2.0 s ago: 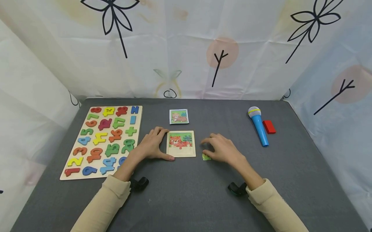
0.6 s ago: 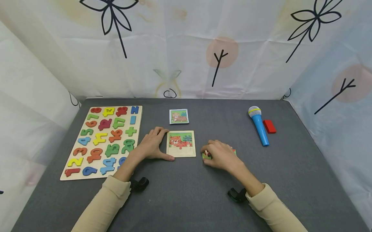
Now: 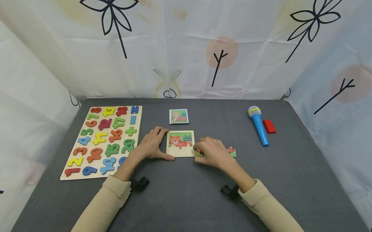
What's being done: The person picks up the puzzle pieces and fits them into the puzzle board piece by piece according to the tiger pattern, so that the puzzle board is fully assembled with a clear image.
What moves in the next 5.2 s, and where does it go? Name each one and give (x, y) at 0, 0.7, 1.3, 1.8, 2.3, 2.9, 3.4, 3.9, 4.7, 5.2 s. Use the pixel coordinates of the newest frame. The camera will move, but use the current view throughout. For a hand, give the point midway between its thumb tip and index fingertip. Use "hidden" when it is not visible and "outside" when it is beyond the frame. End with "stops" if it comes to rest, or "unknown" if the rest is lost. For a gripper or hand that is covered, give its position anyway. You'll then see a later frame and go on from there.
green tiger puzzle corner piece: (198, 153) (174, 150) stops
right hand: (194, 154) (171, 153) (173, 150) (172, 153) (173, 151) (187, 150) (208, 153) (214, 156) stops

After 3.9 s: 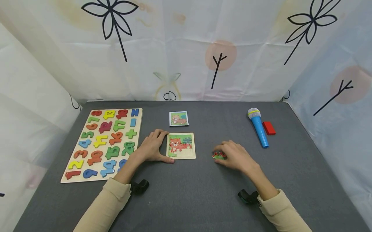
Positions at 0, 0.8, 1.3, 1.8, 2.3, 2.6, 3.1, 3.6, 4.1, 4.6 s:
green and orange puzzle edge piece: (219, 155) (219, 155) (218, 156) (203, 153) (183, 152) stops
right hand: (214, 158) (215, 158) (214, 157) (199, 155) (179, 154) (175, 155) (175, 155) (176, 155) (180, 153) (199, 149)

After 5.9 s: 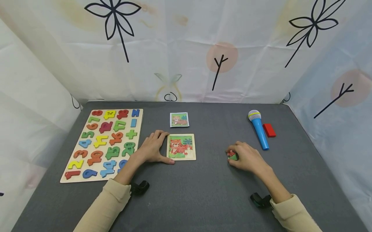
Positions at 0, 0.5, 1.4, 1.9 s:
green and orange puzzle corner piece: (232, 155) (231, 155) (191, 153) (189, 153)
right hand: (228, 158) (226, 157) (185, 155) (183, 155)

